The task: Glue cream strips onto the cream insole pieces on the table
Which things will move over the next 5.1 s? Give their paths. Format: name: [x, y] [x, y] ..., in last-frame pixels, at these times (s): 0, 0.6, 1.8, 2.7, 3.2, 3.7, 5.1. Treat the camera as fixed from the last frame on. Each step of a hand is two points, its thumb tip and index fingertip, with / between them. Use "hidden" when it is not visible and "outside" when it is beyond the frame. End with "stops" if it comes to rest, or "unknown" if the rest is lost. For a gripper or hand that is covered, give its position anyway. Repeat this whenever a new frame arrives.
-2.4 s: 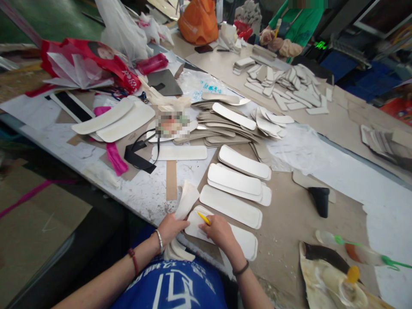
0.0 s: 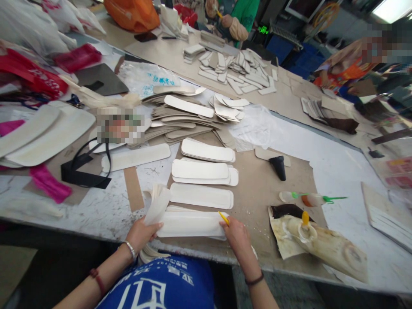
yellow-handled glue brush: [227, 222] [235, 232] [234, 228] [236, 225] [238, 205] [240, 199] [180, 231]
bundle of cream strips: [154, 211] [152, 211] [141, 214] [144, 208] [155, 194] [149, 191] [153, 209]
cream strip: [191, 226] [193, 225] [190, 221] [192, 222] [199, 203] [203, 197] [199, 196]
cream insole piece: [193, 223] [193, 223] [189, 222] [191, 222] [199, 203] [203, 196] [199, 196]
left hand: [162, 223]/[157, 225] [162, 223]/[157, 225] [157, 219]/[149, 228] [159, 217]/[150, 226] [168, 203]/[163, 208] [163, 198]/[161, 199] [161, 222]/[155, 231]
right hand: [224, 223]/[225, 225] [233, 229]/[231, 225] [227, 224]/[225, 226] [226, 224]/[225, 231] [229, 204]/[228, 208] [234, 198]/[234, 203] [177, 226]/[175, 229]

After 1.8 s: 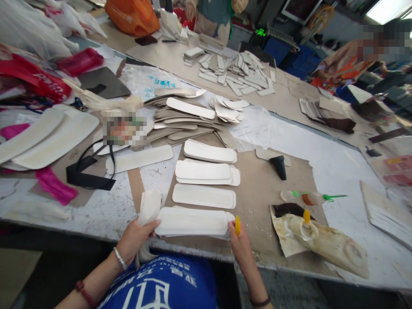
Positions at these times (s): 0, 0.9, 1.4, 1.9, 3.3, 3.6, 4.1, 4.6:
yellow-handled glue brush: [238, 227] [240, 224] [241, 205] [242, 199] [186, 231] [222, 231] [203, 240] [187, 233]
bundle of cream strips: [147, 215] [150, 209] [160, 195] [154, 192] [158, 209] stops
cream strip: [194, 221] [196, 222] [203, 203] [206, 197] stops
cream insole piece: [194, 221] [197, 222] [203, 203] [206, 197] stops
left hand: [163, 220]/[155, 228] [165, 217]/[156, 226] [173, 203]/[168, 208] [168, 199]/[166, 200] [165, 223]/[160, 231] [162, 224]/[159, 232] stops
right hand: [231, 223]/[229, 226] [230, 223]/[229, 230] [232, 204]/[231, 207] [237, 198]/[236, 203] [183, 226]/[181, 229] [219, 227]/[217, 226] [202, 234]/[199, 231] [183, 228]/[180, 230]

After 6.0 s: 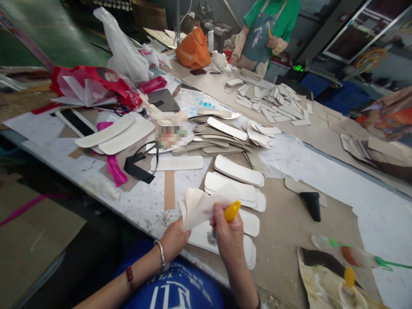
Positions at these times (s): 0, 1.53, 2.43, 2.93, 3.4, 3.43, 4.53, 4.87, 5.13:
yellow-handled glue brush: [227, 218] [204, 228] [240, 247] [249, 247] [248, 245] [248, 245] [257, 252] [265, 252] [259, 251]
bundle of cream strips: [190, 213] [180, 211] [181, 209] [181, 209] [183, 209] [183, 209] [183, 210] [177, 210] [177, 208]
cream strip: [212, 205] [199, 234] [214, 238] [215, 238] [216, 237] [216, 237] [217, 235] [218, 234] [217, 226]
cream insole piece: [211, 239] [211, 239] [211, 239] [211, 239] [211, 239] [211, 239] [218, 233] [218, 233] [218, 225]
left hand: [191, 226]/[195, 224] [188, 226]/[186, 230] [188, 225]/[187, 229] [189, 225]/[187, 230] [191, 223]/[188, 228] [191, 223]/[188, 228] [192, 223]/[186, 229] [187, 219]/[183, 221] [189, 217]/[183, 222]
right hand: [217, 206]/[217, 216] [200, 229]/[202, 232] [236, 248]/[235, 249] [246, 247]/[246, 248] [246, 246]/[245, 249] [246, 246]/[245, 249] [255, 249]/[251, 240] [255, 242]/[250, 242] [248, 243]/[247, 252]

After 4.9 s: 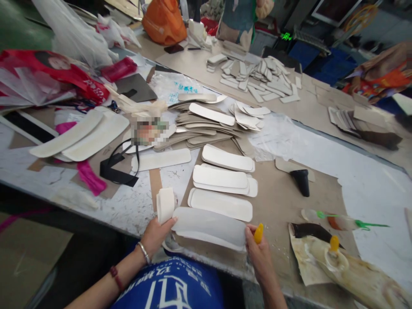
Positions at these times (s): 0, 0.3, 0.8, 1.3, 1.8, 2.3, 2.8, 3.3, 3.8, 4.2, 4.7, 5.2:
yellow-handled glue brush: [257, 237] [252, 237] [252, 236] [262, 241] [258, 222] [256, 210] [223, 233] [217, 241] [250, 252] [221, 253] [201, 251] [203, 247]
bundle of cream strips: [165, 210] [163, 209] [169, 209] [170, 210] [175, 198] [173, 192] [175, 207] stops
cream strip: [210, 227] [208, 220] [211, 226] [216, 232] [218, 213] [220, 204] stops
cream insole piece: [210, 227] [209, 220] [211, 226] [216, 232] [218, 213] [220, 204] stops
left hand: [177, 218]/[174, 220] [177, 217]/[172, 222] [183, 219]/[176, 224] [184, 220]/[177, 225] [191, 205]/[184, 211] [186, 196]/[184, 203] [183, 221]/[182, 224] [181, 225]/[179, 231] [180, 225]/[177, 233] [180, 226]/[177, 234] unknown
right hand: [247, 229]/[244, 228] [241, 231]/[240, 239] [245, 231]/[243, 237] [250, 237]/[245, 242] [249, 217]/[248, 225] [250, 206]/[250, 214] [231, 222]/[219, 226] [212, 235]/[210, 235] [245, 247]/[242, 243] [219, 247]/[217, 243] [201, 245]/[197, 243] [207, 242]/[203, 244]

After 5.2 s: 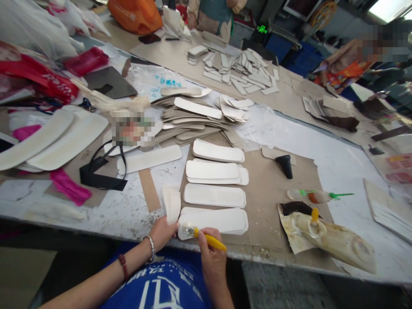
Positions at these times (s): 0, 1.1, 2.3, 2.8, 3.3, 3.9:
yellow-handled glue brush: [204, 238] [198, 217] [200, 220] [196, 218] [194, 218] [240, 221]
bundle of cream strips: [171, 208] [168, 218] [169, 212] [169, 211] stops
cream strip: hidden [186, 210] [194, 229] [192, 227] [191, 227] [207, 224]
right hand: [208, 233]/[204, 235] [183, 215]/[188, 224] [195, 226]/[198, 227] [193, 225]/[196, 223] [192, 225]/[196, 222] [236, 224]/[236, 225]

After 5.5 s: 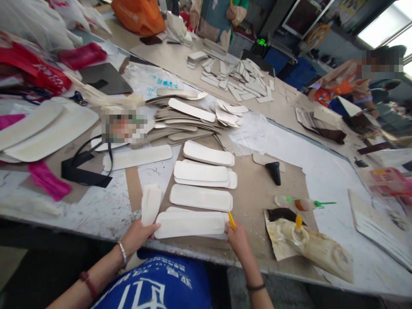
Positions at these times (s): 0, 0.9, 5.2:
yellow-handled glue brush: [232, 223] [240, 219] [210, 260]
bundle of cream strips: [152, 209] [148, 203] [151, 220]
cream strip: [192, 225] [195, 213] [192, 223]
cream insole piece: [192, 224] [196, 212] [192, 223]
right hand: [229, 223]/[226, 227] [229, 213]/[231, 223] [213, 261]/[213, 249]

